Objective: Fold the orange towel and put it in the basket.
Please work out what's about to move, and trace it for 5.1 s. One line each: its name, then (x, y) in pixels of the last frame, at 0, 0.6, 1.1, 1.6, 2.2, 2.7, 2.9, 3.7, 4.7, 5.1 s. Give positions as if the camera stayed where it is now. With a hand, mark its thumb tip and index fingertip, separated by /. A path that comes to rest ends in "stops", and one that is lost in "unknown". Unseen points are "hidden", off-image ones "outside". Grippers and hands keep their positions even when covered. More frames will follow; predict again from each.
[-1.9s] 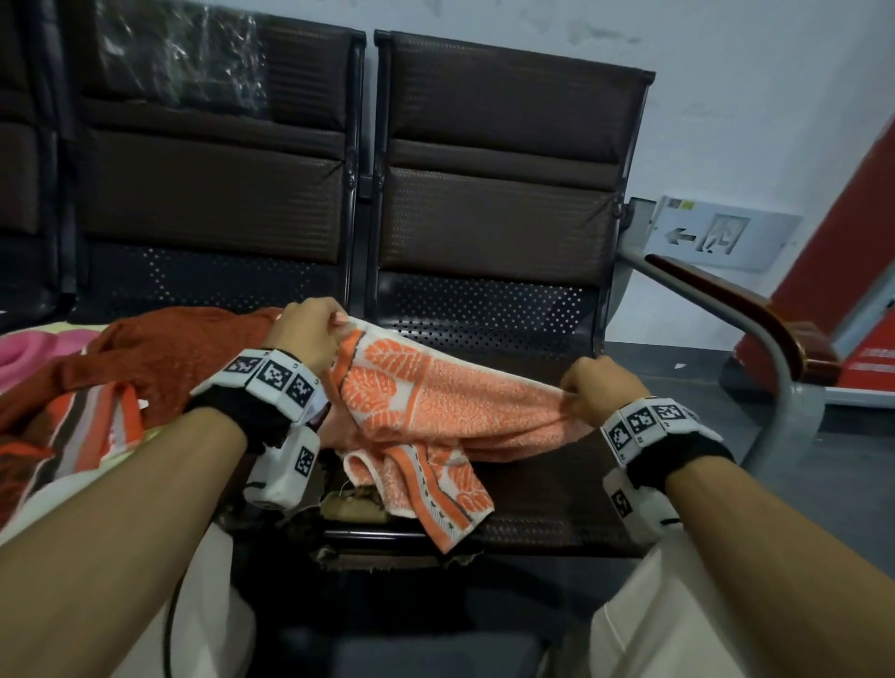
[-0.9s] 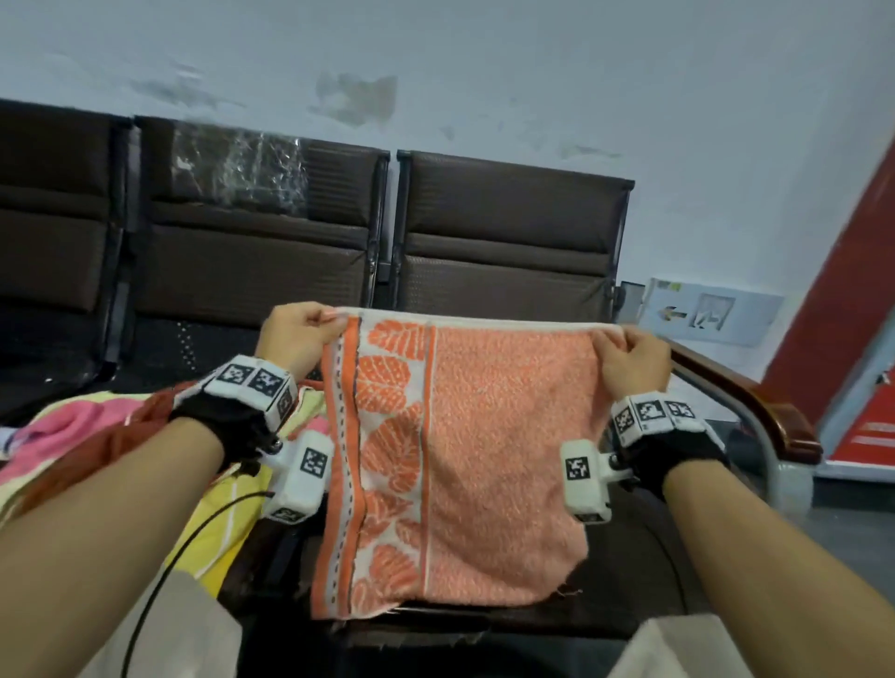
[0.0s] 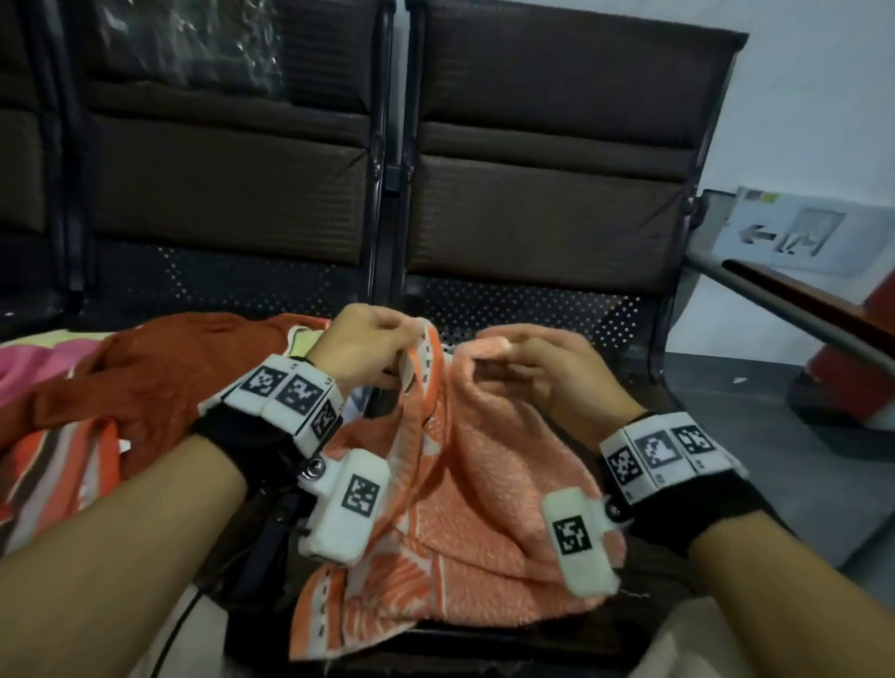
orange towel with white leaf pattern: (454, 510) (458, 519) (462, 523) (457, 502) (463, 511) (482, 316) (504, 180) (515, 559) (512, 509) (519, 529)
left hand: (422, 326)/(430, 339) (451, 360)/(462, 363) (463, 362)/(470, 380) (410, 354)/(406, 376) (384, 326)/(378, 356) (379, 86)/(394, 115) outside/(425, 34) (434, 449)/(445, 462) (497, 570)/(491, 512) (459, 538)/(464, 529)
right hand: (498, 358)/(478, 350) (454, 377)/(461, 376) (453, 370)/(465, 378) (506, 397)/(505, 351) (540, 405)/(545, 402) (558, 125)/(562, 150) (613, 53)/(605, 72) (547, 573)/(554, 533) (574, 601)/(550, 532) (579, 607)/(566, 530)

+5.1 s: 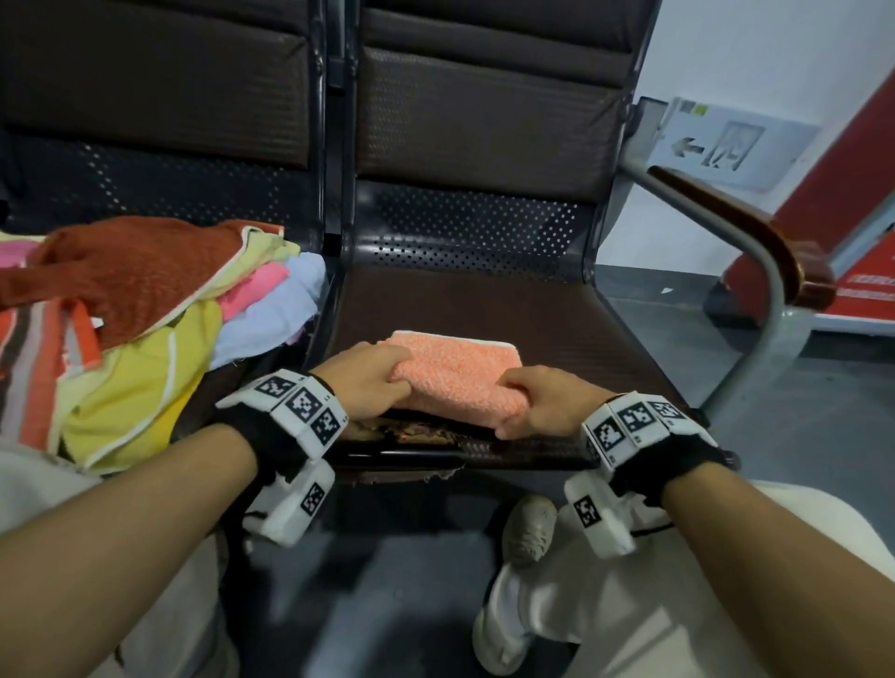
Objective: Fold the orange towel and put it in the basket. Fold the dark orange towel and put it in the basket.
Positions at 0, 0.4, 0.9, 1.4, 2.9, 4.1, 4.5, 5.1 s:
orange towel with white leaf pattern: (454, 377) (443, 363) (444, 368) (477, 229) outside hidden hidden hidden
dark orange towel with white trim: (112, 277) (112, 277) (112, 277) (112, 277) (112, 277) (112, 277) (112, 277) (80, 271)
left hand: (406, 383)/(410, 380) (397, 338)/(405, 331) (400, 350)/(404, 344) (501, 276)/(457, 140) outside (360, 233)/(359, 231) (217, 301)/(204, 278) (187, 282)/(183, 280)
right hand: (498, 428)/(494, 382) (491, 359)/(498, 362) (487, 354)/(509, 370) (524, 202)/(532, 166) outside (456, 238)/(444, 246) (281, 296)/(271, 297) (246, 300)/(226, 248)

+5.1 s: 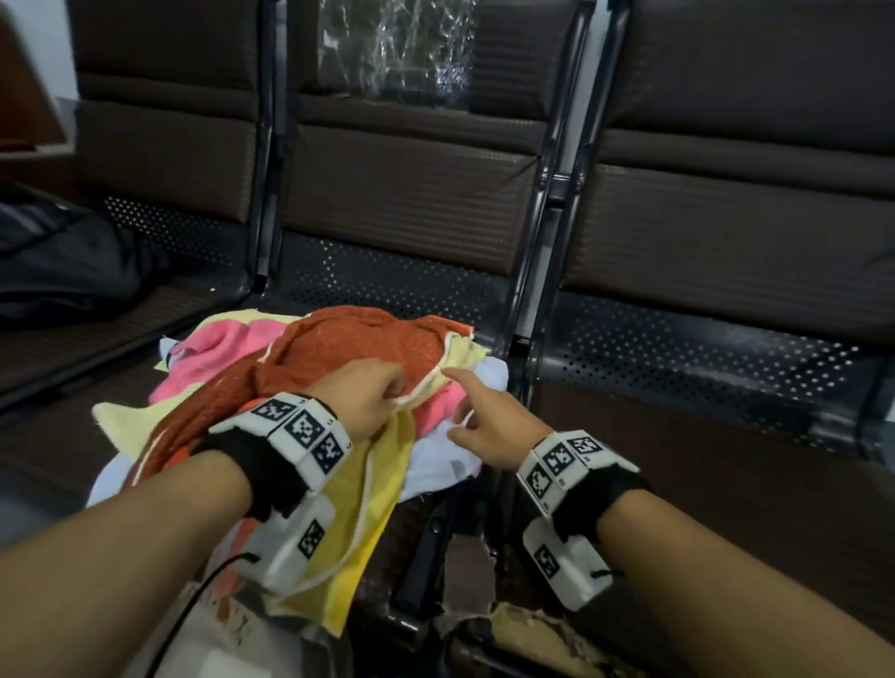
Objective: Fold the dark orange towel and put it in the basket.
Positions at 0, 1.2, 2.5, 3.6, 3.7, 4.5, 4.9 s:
dark orange towel with white trim: (308, 363) (621, 563) (574, 533) (653, 558) (680, 555) (681, 519) (682, 546)
left hand: (400, 400)/(398, 399) (612, 435)/(582, 455) (557, 436)/(525, 418) (623, 440)/(674, 416) (646, 426)/(699, 387) (640, 346)/(630, 361) (605, 374)/(611, 384)
right hand: (449, 427)/(439, 366) (695, 457)/(697, 429) (676, 464)/(695, 486) (704, 496)/(725, 496) (713, 463)/(752, 470) (718, 396)/(730, 404) (691, 428)/(689, 438)

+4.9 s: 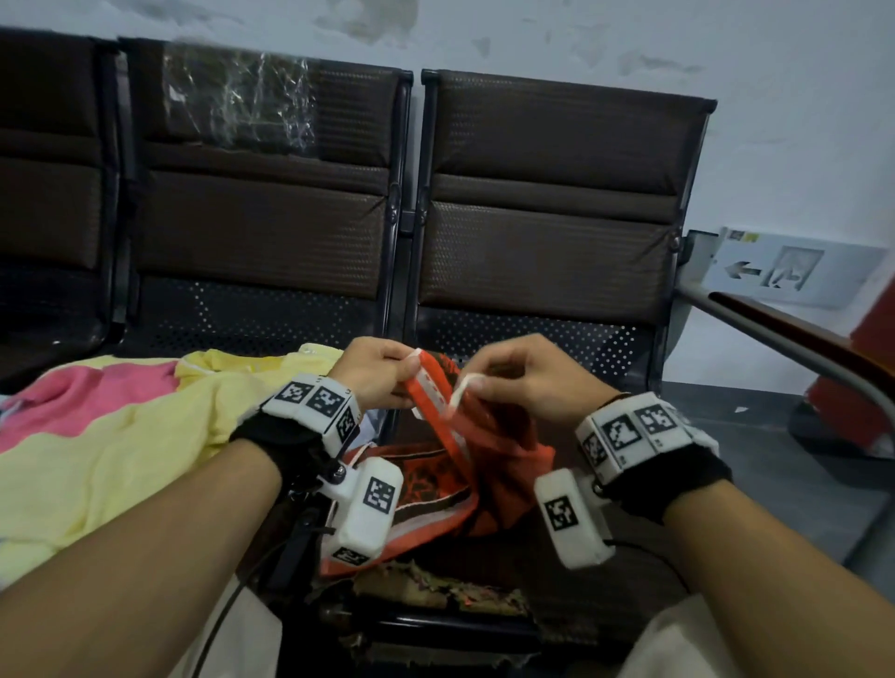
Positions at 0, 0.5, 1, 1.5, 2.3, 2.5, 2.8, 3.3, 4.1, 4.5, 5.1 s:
dark orange towel with white trim: (454, 461) (455, 475) (452, 459) (442, 454) (423, 462) (434, 448) (473, 387) (486, 382) (486, 442) (471, 459) (476, 465)
left hand: (420, 359)/(430, 367) (467, 392)/(475, 389) (428, 346)/(441, 363) (335, 301)/(362, 313) (293, 339)/(312, 344) (306, 328)/(325, 337) (325, 270)/(343, 284) (298, 171)/(309, 179) (419, 331)/(418, 328) (445, 347)/(453, 347) (460, 365)/(474, 371)
right hand: (464, 383)/(459, 388) (456, 368)/(459, 372) (470, 362)/(499, 397) (517, 442)/(567, 453) (543, 429)/(552, 426) (553, 390)/(563, 396) (626, 289)/(627, 295) (718, 205)/(726, 201) (577, 353)/(571, 343) (497, 408)/(480, 399) (461, 381)/(474, 388)

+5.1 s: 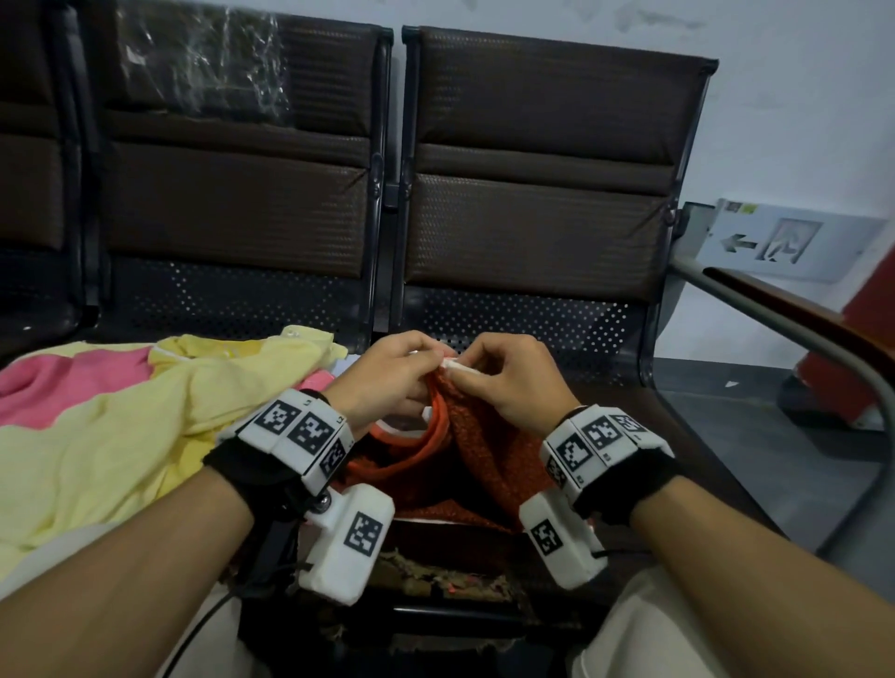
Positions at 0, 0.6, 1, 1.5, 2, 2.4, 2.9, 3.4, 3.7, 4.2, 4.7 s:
dark orange towel with white trim: (459, 454) (456, 457) (457, 456) (466, 431) (479, 368) (494, 329) (500, 573) (495, 492) (486, 497) (488, 487) (492, 492)
left hand: (442, 351)/(456, 356) (407, 353)/(417, 363) (405, 373)/(425, 370) (391, 308)/(404, 322) (370, 157)/(376, 155) (408, 222)/(429, 221) (441, 512)/(447, 499) (461, 461)/(465, 444) (451, 473)/(440, 457) (475, 555)/(472, 490) (443, 478)/(448, 469)
right hand: (443, 368)/(456, 374) (490, 415)/(503, 413) (499, 412)/(504, 399) (523, 312)/(540, 307) (542, 134)/(541, 136) (594, 261)/(591, 256) (585, 526)/(582, 524) (520, 471)/(548, 435) (534, 498)/(552, 445) (547, 521)/(524, 503) (543, 523)/(538, 485)

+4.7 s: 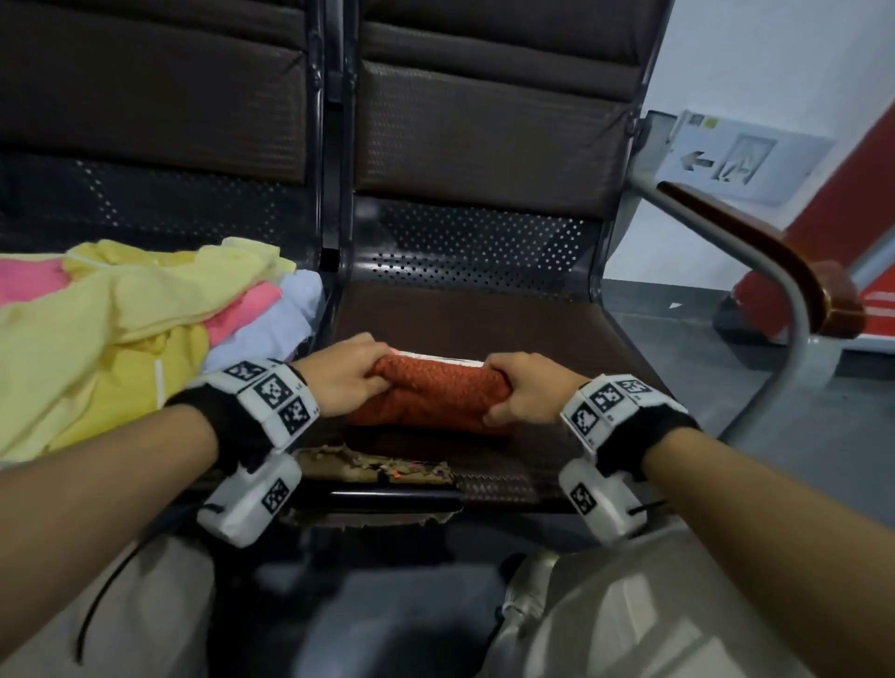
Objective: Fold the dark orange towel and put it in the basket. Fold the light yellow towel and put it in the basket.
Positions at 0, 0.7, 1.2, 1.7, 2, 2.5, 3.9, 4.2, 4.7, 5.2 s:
dark orange towel with white trim: (436, 391) (434, 379) (438, 322) (674, 291) outside outside hidden hidden hidden hidden
yellow towel with white trim: (133, 377) (133, 377) (133, 377) (133, 377) (133, 377) (133, 377) (133, 377) (154, 416) (162, 417) (219, 410)
left hand: (389, 380)/(394, 372) (395, 353)/(388, 351) (423, 355)/(420, 258) (615, 336)/(618, 285) (847, 500)/(845, 488) outside/(714, 672) (328, 287)/(336, 283) (188, 343)/(183, 328) (189, 344)/(189, 346) (228, 354)/(237, 345)
right hand: (482, 417)/(481, 385) (466, 363)/(503, 385) (454, 298)/(467, 271) (769, 252)/(821, 186) outside outside (434, 274)/(434, 275) (269, 301)/(268, 297) (250, 350)/(245, 346) (311, 357)/(289, 347)

